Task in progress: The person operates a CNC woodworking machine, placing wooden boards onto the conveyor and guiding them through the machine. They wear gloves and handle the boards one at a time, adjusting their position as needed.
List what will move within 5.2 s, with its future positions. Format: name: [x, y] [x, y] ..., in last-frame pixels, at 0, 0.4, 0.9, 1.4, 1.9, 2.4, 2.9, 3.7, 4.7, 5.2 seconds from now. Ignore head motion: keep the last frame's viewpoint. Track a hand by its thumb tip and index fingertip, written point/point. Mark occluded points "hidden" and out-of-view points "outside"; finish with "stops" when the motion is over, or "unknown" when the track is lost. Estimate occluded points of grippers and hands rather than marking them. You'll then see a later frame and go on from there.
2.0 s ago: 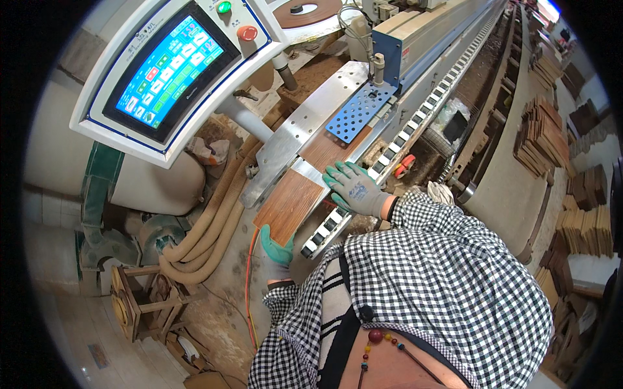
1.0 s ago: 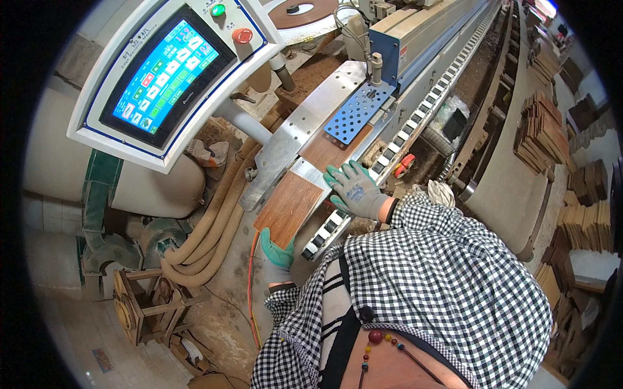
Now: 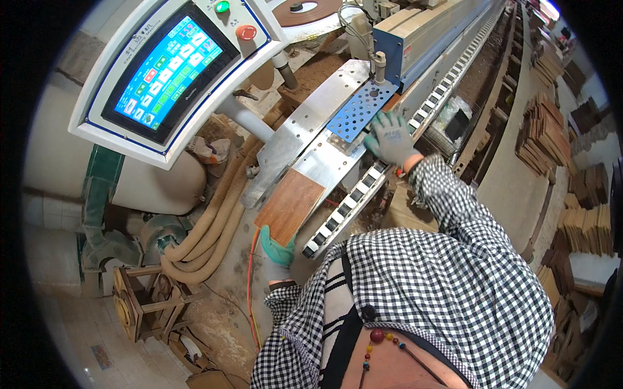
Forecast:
narrow wood-grain board: [290, 205] [290, 201] [329, 151] [323, 148] [302, 157] [276, 153] [269, 157] [295, 139] hidden hidden
left hand: [267, 227]/[274, 216] [272, 229]/[273, 215] [275, 228]/[274, 212] [317, 188]/[301, 169] [294, 191]/[282, 176] [266, 194]/[255, 179] [263, 200]/[248, 184] [272, 173]/[265, 158] [344, 176]/[340, 150] [356, 188]/[349, 162]
right hand: [363, 142]/[371, 124] [320, 222]/[309, 200] [349, 167]/[353, 143] [357, 174]/[358, 152] [451, 233]/[446, 235] unknown

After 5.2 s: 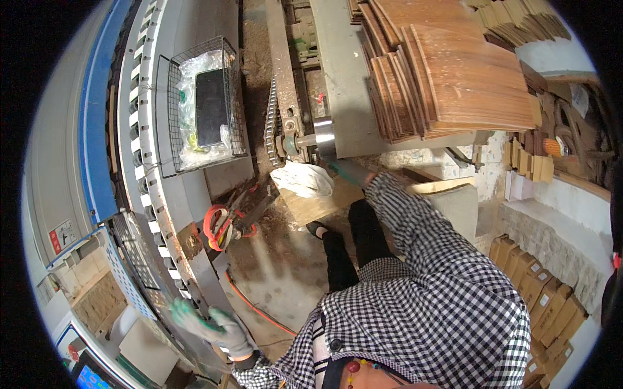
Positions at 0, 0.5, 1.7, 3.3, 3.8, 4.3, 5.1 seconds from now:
stack of wood-grain boards: [469, 83] [469, 83] [495, 130] [221, 336] [209, 325] [204, 348] [207, 335]
brown wood-grain board: hidden hidden hidden [214, 304] [175, 234] [168, 260] [137, 180]
left hand: [209, 303]/[180, 298] [345, 144]/[349, 131] [435, 105]/[396, 88] [248, 335]/[231, 329] [231, 330]/[217, 321] [215, 365]/[210, 340] [222, 357]/[212, 345]

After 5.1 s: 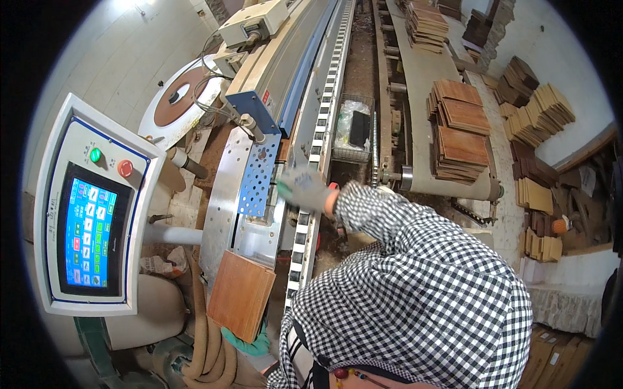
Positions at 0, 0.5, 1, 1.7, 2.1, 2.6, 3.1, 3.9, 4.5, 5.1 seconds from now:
brown wood-grain board: hidden [246, 288] [298, 242] [263, 211] [255, 218] [258, 218] [258, 217] [283, 154] hidden hidden
brown wood-grain board: hidden hidden hidden hidden hidden hidden hidden hidden [247, 288] [271, 222]
left hand: [235, 328]/[225, 319] [243, 326]/[229, 318] [235, 324]/[237, 305] [229, 320]/[232, 301] [228, 320]/[233, 301] [227, 322]/[234, 303] [227, 322]/[233, 304] [228, 323]/[231, 305] [235, 324]/[237, 306] [236, 328]/[238, 310]
right hand: [277, 195]/[281, 187] [262, 258]/[257, 248] [307, 200]/[300, 203] [288, 180]/[282, 170] [273, 244]/[271, 231] [274, 243]/[269, 230] [275, 241]/[270, 229] [284, 184]/[282, 174] [264, 265]/[265, 253] [292, 190]/[286, 186]

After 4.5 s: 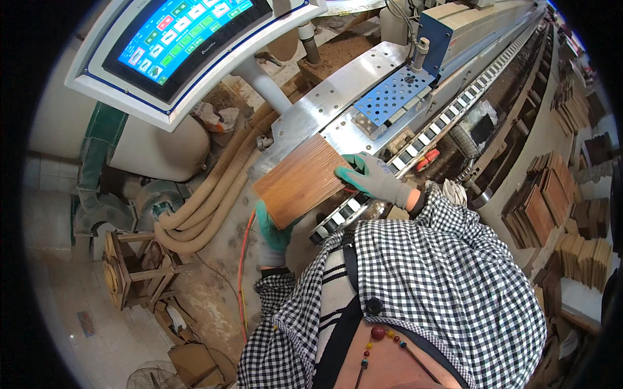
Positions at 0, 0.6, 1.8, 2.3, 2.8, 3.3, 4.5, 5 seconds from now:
brown wood-grain board: [303, 181] [368, 140] [359, 126] [361, 127] [403, 107] [431, 82] hidden hidden
right hand: [341, 172]/[344, 163] [410, 130]/[404, 122] [358, 159]/[360, 144] [358, 157]/[362, 145] [381, 138]/[383, 129] [413, 105]/[416, 98] [396, 125]/[395, 113] [356, 160]/[360, 148]

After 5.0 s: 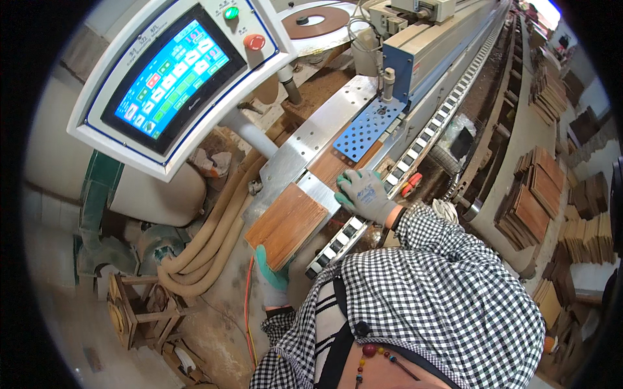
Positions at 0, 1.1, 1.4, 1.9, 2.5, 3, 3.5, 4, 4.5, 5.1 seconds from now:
brown wood-grain board: [340, 164] [338, 165] [338, 165] [388, 130] hidden hidden hidden hidden hidden hidden
brown wood-grain board: hidden hidden hidden hidden hidden [329, 190] [337, 169] stops
left hand: [259, 248]/[267, 235] [261, 253]/[258, 241] [269, 254]/[261, 240] [263, 252]/[267, 239] [278, 250]/[264, 235] [268, 248]/[270, 235] [282, 250]/[271, 240] [267, 247]/[271, 238] [265, 248]/[268, 238] [260, 250]/[262, 238]
right hand: [342, 196]/[345, 183] [337, 196]/[343, 187] [338, 195]/[343, 185] [367, 161]/[373, 153] [338, 196]/[336, 187] [368, 171]/[361, 163] [369, 167]/[368, 151] [338, 200]/[337, 191] stops

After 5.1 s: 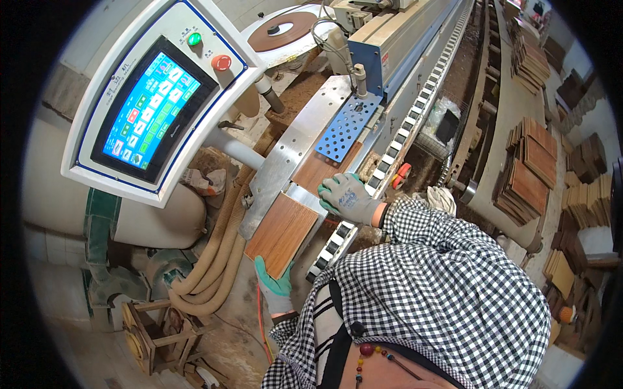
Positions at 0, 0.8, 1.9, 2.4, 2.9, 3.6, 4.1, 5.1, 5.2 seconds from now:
brown wood-grain board: [324, 170] [377, 116] hidden hidden hidden hidden hidden hidden hidden
right hand: [326, 200]/[327, 194] [367, 145]/[362, 138] [361, 152]/[358, 141] [333, 199]/[332, 183] [329, 204]/[329, 192] [325, 204]/[328, 192] [323, 203]/[327, 193] [355, 161]/[357, 154] [345, 178]/[345, 171]

